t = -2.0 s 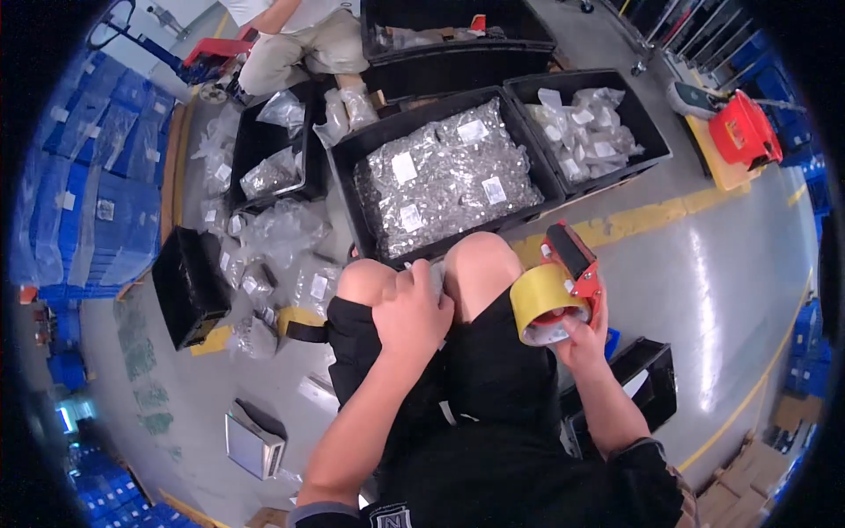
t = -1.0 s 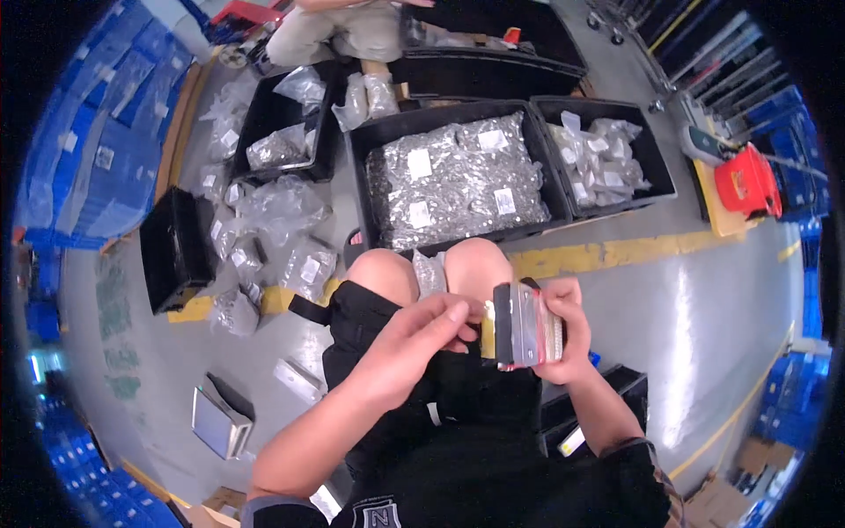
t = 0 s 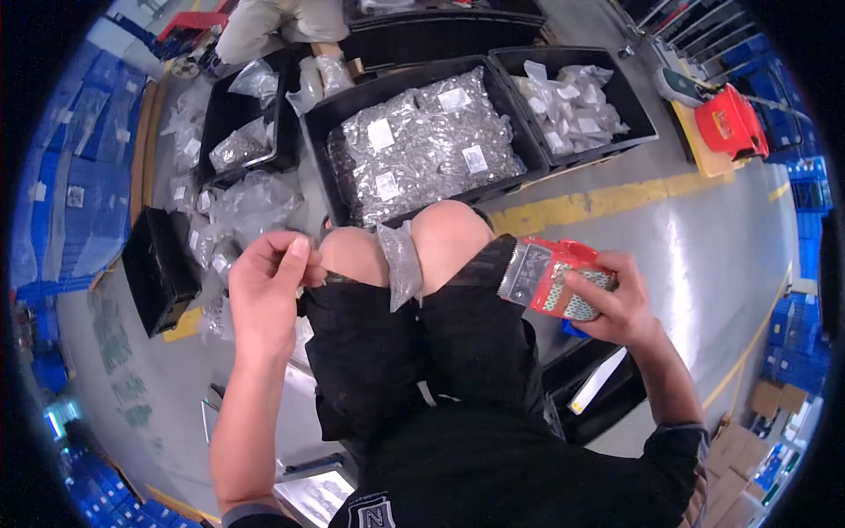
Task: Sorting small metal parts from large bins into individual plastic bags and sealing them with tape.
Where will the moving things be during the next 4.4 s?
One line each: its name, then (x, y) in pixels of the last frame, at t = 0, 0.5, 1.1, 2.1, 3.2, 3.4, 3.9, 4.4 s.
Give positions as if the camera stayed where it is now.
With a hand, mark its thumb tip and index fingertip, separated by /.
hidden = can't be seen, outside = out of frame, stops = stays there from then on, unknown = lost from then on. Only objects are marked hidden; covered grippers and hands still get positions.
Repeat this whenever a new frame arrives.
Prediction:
red tape dispenser with yellowish roll: (557, 280) (618, 243) (646, 263) (587, 258) (586, 270) (586, 270) (586, 270) hidden
strip of clear tape: (409, 280) (456, 211) (451, 170) (488, 68) (478, 198) (547, 206) (566, 233) (586, 270)
left hand: (299, 237)/(306, 246) (379, 164)/(374, 172) (270, 95)/(273, 104) (494, 19)/(490, 17) (446, 199)/(452, 155) (503, 217)/(526, 182) (521, 169)/(538, 46) (418, 234)/(390, 238)
right hand: (579, 309)/(570, 278) (581, 283)/(570, 237) (597, 300)/(606, 265) (585, 262)/(587, 256) (586, 250)/(596, 254) (613, 178)/(590, 142) (568, 201)/(562, 192) (605, 255)/(596, 255)

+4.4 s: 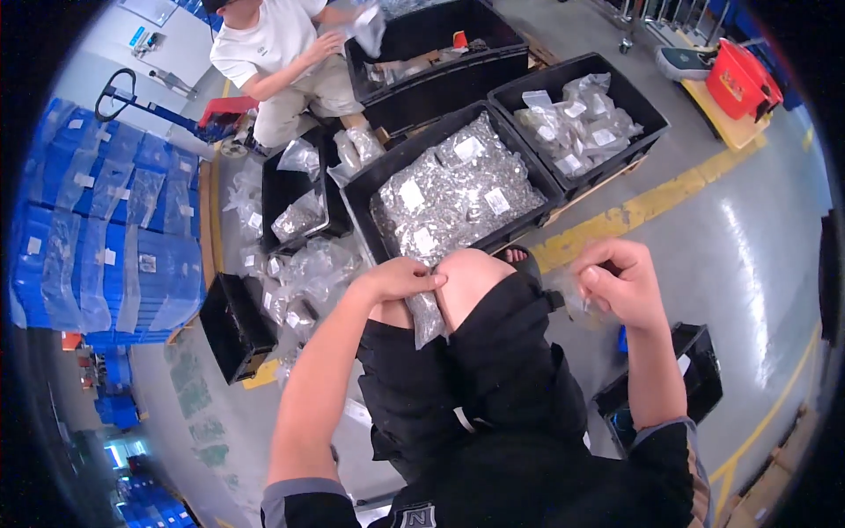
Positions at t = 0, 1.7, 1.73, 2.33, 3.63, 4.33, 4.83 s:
small labelled clear bag of metal parts: (424, 314) (359, 326) (360, 325) (369, 316) (361, 323) (357, 326) (359, 316)
strip of clear tape: (568, 289) (375, 345) (376, 345) (402, 346) (409, 349) (395, 344) (390, 338)
left hand: (445, 280)/(427, 287) (378, 355)/(355, 343) (379, 354)/(356, 343) (385, 344)/(363, 343) (374, 347)/(343, 304) (373, 359)/(346, 312) (374, 325)/(342, 318)
right hand: (582, 271)/(578, 272) (368, 341)/(374, 344) (367, 341)/(374, 343) (375, 328)/(390, 333) (396, 351)/(404, 351) (403, 352)/(411, 353) (391, 349)/(402, 352)

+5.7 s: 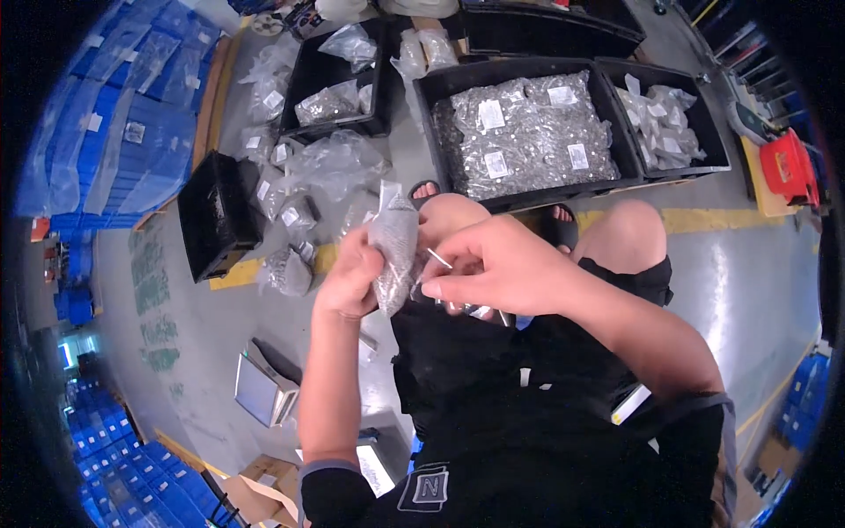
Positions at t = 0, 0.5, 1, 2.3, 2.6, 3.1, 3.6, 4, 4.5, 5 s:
small labelled clear bag of metal parts: (393, 251) (449, 276) (487, 295) (494, 299) (498, 298) (497, 277) (485, 269) (477, 248) (532, 234) (562, 234)
strip of clear tape: (428, 268) (495, 277) (536, 299) (543, 281) (543, 279) (522, 268) (510, 254) hidden hidden hidden
left hand: (363, 249)/(416, 219) (384, 231)/(473, 222) (469, 285)/(499, 252) (437, 273)/(507, 242) (425, 274)/(514, 239) (424, 231)/(520, 225) (447, 213)/(537, 194) (431, 202)/(488, 160) (495, 196)/(502, 181) (537, 229)/(547, 209)
right hand: (435, 291)/(439, 290) (511, 304)/(520, 306) (552, 330)/(552, 333) (569, 286)/(577, 300) (566, 277)/(567, 291) (539, 258)/(541, 276) (523, 244)/(542, 247) (486, 296)/(512, 207) (519, 251)/(525, 207) (557, 256)/(542, 196)

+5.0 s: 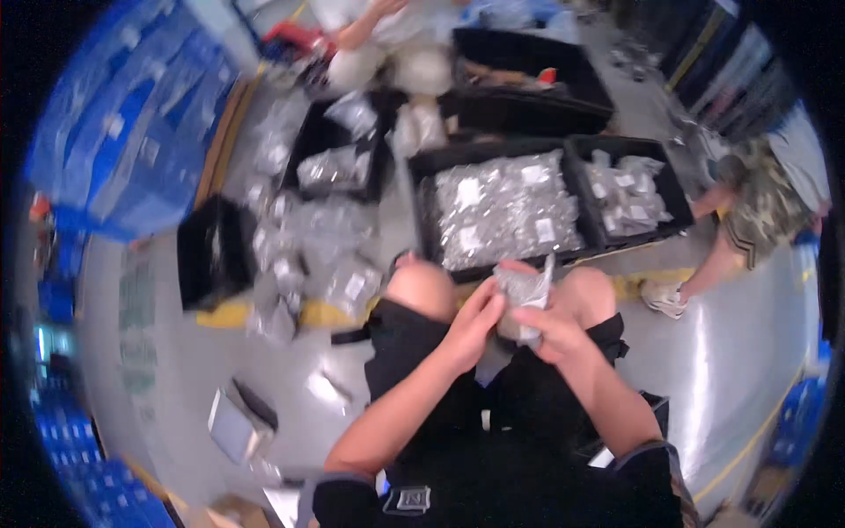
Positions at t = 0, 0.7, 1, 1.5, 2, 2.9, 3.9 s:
small labelled clear bag of metal parts: (523, 298) (441, 277) (479, 300) (482, 312) (494, 282) (342, 338) hidden
left hand: (501, 294)/(513, 278) (431, 279)/(435, 263) (468, 313)/(459, 283) (477, 314)/(478, 313) (495, 297)/(494, 282) (366, 335)/(367, 343) (318, 246)/(319, 241)
right hand: (515, 315)/(507, 266) (465, 288)/(462, 254) (489, 309)/(488, 286) (501, 309)/(499, 295) (511, 274)/(506, 261) (592, 195)/(585, 192) (621, 237)/(624, 231)

